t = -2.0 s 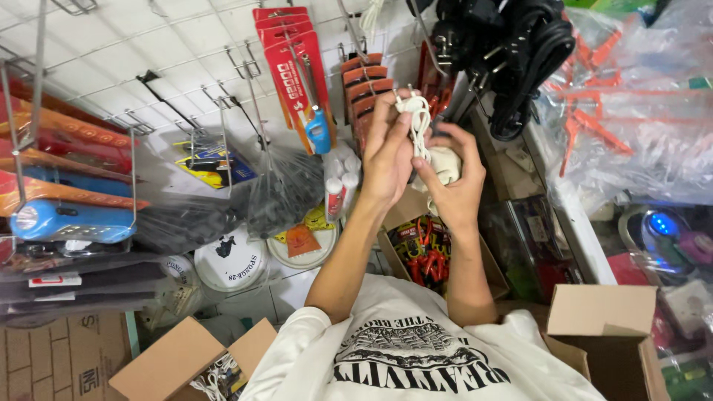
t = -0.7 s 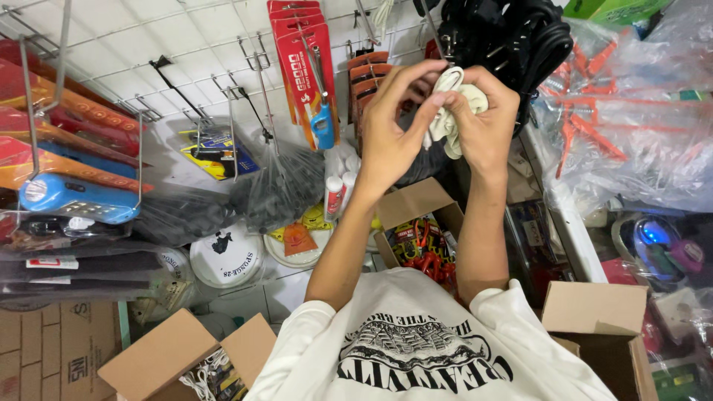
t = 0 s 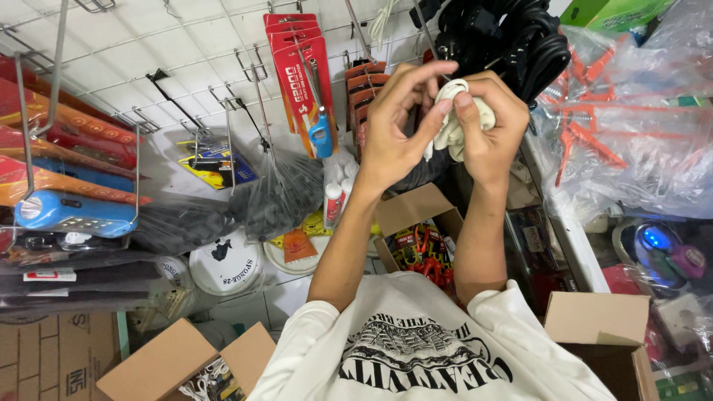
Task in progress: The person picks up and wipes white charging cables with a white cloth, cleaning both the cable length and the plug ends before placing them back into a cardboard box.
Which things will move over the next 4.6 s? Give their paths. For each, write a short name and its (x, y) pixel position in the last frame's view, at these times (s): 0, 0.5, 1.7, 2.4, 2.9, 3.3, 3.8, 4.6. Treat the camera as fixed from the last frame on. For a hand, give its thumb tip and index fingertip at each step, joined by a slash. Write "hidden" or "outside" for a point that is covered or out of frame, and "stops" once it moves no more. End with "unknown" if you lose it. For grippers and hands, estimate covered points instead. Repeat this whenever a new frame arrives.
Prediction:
white cloth: (474, 120) (467, 116) (415, 73) (403, 86) (413, 143) (321, 240) (274, 359) outside
coiled white cable: (449, 109) (439, 105) (407, 15) outside (375, 19) hidden hidden hidden
left hand: (449, 107)/(449, 72) (443, 93)/(440, 69) (408, 24)/(400, 10) outside (382, 108)/(380, 99) (308, 241)/(304, 233) (248, 377)/(249, 372) outside
right hand: (457, 92)/(457, 95) (454, 84)/(449, 93) (401, 67)/(412, 30) (394, 74)/(419, 30) (411, 132)/(409, 119) (314, 237)/(309, 225) (278, 361)/(266, 345) outside

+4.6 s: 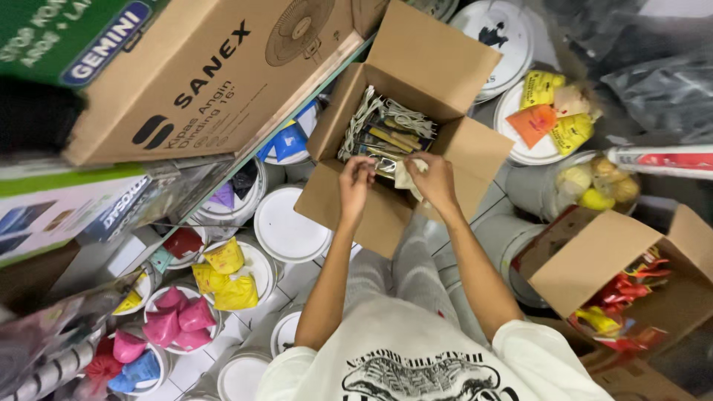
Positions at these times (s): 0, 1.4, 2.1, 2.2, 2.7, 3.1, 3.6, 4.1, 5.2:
white cloth: (410, 177) (387, 132) (441, 197) (448, 220) (470, 279) (499, 287) (554, 298) (534, 292) (546, 264)
coiled white cable: hidden (377, 111) (416, 164) (426, 189) (452, 236) (462, 233) (468, 251) (468, 258) (473, 249)
coiled white cable with plug: hidden (389, 105) (440, 150) (451, 177) (482, 238) (495, 241) (496, 267) (500, 274) (504, 266)
left hand: (367, 166)/(372, 164) (380, 117)/(384, 119) (424, 179)/(425, 153) (429, 200)/(436, 177) (461, 249)/(469, 239) (471, 249)/(475, 244) (481, 270)/(480, 273) (485, 278)/(480, 279) (492, 272)/(488, 276)
right hand: (407, 163)/(408, 158) (383, 115)/(388, 111) (435, 168)/(428, 155) (446, 194)/(438, 181) (469, 255)/(462, 236) (495, 278)/(509, 273) (557, 282)/(581, 270) (524, 274)/(535, 268) (610, 248)/(605, 245)

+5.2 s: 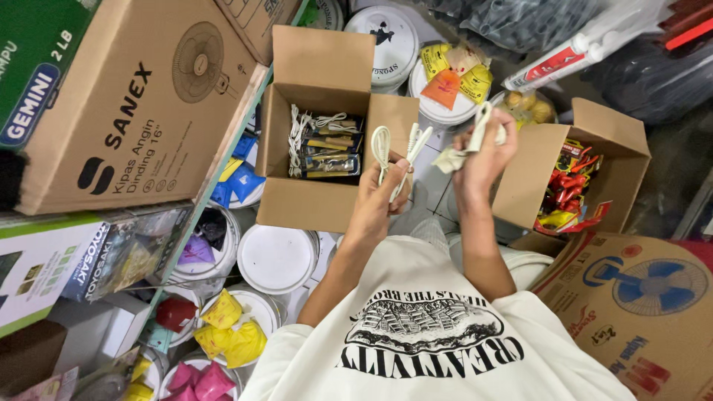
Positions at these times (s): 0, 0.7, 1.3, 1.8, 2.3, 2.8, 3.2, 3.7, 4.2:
white cloth: (459, 154) (438, 169) (471, 146) (436, 186) (458, 163) (460, 170) (451, 186) stops
coiled white cable: (381, 154) (391, 166) (378, 168) (396, 178) (394, 176) (383, 181) (384, 172) (383, 176) (398, 184)
coiled white cable with plug: (411, 156) (415, 158) (405, 175) (419, 165) (418, 184) (415, 174) (411, 185) (416, 182) (423, 181)
left hand: (403, 165)/(405, 173) (409, 174)/(407, 178) (390, 182)/(397, 192) (412, 184)/(409, 181) (405, 193)/(407, 202) (404, 188)/(413, 191) (392, 185)/(406, 205) (403, 188)/(413, 203) (410, 192)/(416, 204)
right hand: (495, 115)/(490, 114) (428, 146)/(439, 144) (471, 138)/(491, 136) (436, 157)/(437, 160) (449, 166)/(456, 166) (470, 157)/(483, 148) (448, 174)/(449, 158) (432, 180)/(442, 176) (434, 175)/(440, 164)

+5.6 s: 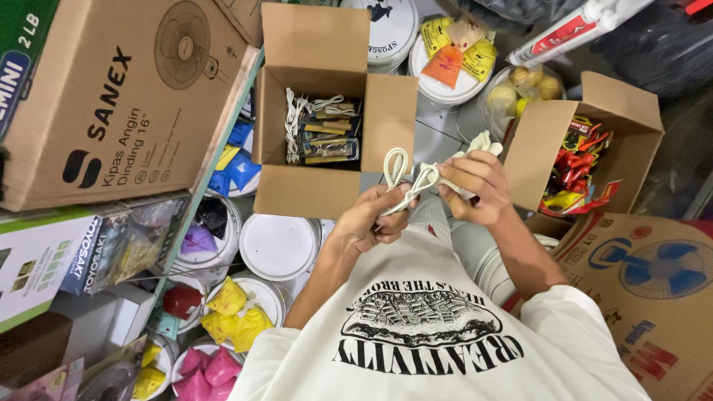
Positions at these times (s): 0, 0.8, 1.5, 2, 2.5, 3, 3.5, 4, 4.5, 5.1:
white cloth: (474, 158) (456, 168) (426, 189) (456, 180) (415, 194) (410, 184) (422, 191) (460, 178) (448, 173) (441, 183)
coiled white cable: (394, 170) (365, 152) (360, 169) (360, 163) (353, 161) (351, 157) (363, 162) (348, 160) (353, 165) (398, 153)
coiled white cable with plug: (418, 185) (384, 161) (380, 162) (383, 160) (375, 155) (373, 146) (389, 141) (380, 147) (380, 146) (421, 158)
left hand: (402, 185)/(407, 205) (375, 160)/(396, 169) (398, 171)/(395, 163) (393, 168)/(396, 163) (381, 167)/(385, 163) (384, 159)/(387, 164) (389, 169)/(400, 156) (385, 157)/(399, 157) (391, 158)/(398, 158) (407, 173)/(415, 173)
right hand: (438, 176)/(452, 193) (458, 145)/(468, 138) (426, 185)/(438, 177) (449, 163)/(463, 162) (409, 192)/(419, 187) (402, 182)/(416, 179) (407, 184)/(415, 167) (453, 163)/(472, 152) (437, 163)/(448, 157) (421, 183)/(434, 167)

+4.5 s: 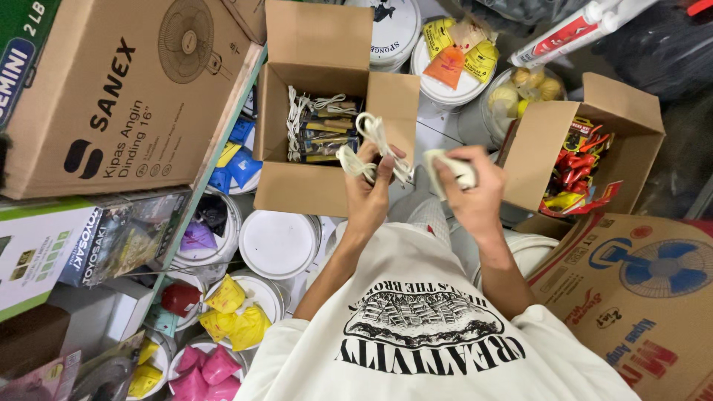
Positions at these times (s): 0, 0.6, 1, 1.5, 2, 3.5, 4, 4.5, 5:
white cloth: (449, 173) (443, 182) (417, 167) (451, 163) (445, 165) (464, 158) (469, 176) (441, 193) (433, 172)
coiled white cable: (354, 164) (399, 153) (401, 188) (416, 180) (420, 185) (426, 183) (375, 132) (367, 133) (378, 149)
coiled white cable with plug: (382, 145) (422, 158) (406, 208) (413, 209) (427, 206) (435, 209) (459, 129) (399, 157) (400, 171)
left hand: (392, 157)/(400, 158) (408, 173)/(416, 173) (414, 195)/(413, 211) (418, 199)/(416, 217) (423, 205)/(418, 225) (429, 207)/(425, 227) (396, 155)/(396, 149) (395, 151)/(396, 145) (401, 164)/(401, 165)
right hand: (438, 162)/(449, 156) (423, 182)/(435, 166) (412, 172)/(405, 158) (443, 181)/(435, 152) (444, 178)/(431, 166) (440, 176)/(434, 154) (485, 134)/(495, 128) (446, 174)/(454, 161) (411, 164)/(421, 162)

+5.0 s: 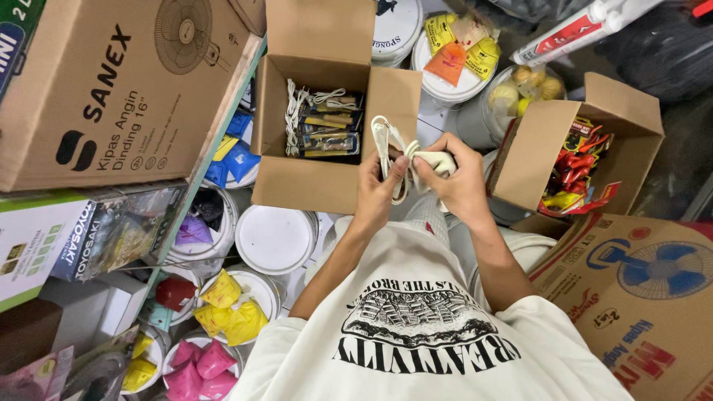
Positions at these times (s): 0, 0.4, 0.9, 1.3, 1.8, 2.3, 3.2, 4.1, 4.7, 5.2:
white cloth: (437, 168) (424, 166) (452, 174) (471, 192) (568, 147) (573, 121) outside outside outside outside
coiled white cable: (381, 144) (390, 136) (406, 145) (430, 151) (451, 126) (529, 91) (653, 29) outside outside outside
coiled white cable with plug: (403, 167) (402, 175) (416, 178) (442, 181) (472, 154) (541, 121) (672, 46) outside outside outside
left hand: (404, 160)/(404, 161) (410, 160)/(407, 162) (417, 170)/(422, 166) (444, 176)/(445, 176) (466, 145)/(463, 151) (540, 110)/(541, 112) (666, 46)/(655, 63) outside outside outside
right hand: (415, 160)/(425, 158) (417, 162)/(422, 154) (444, 156)/(442, 148) (455, 188)/(459, 176) (622, 117)/(595, 112) (565, 103)/(570, 99) outside outside outside outside

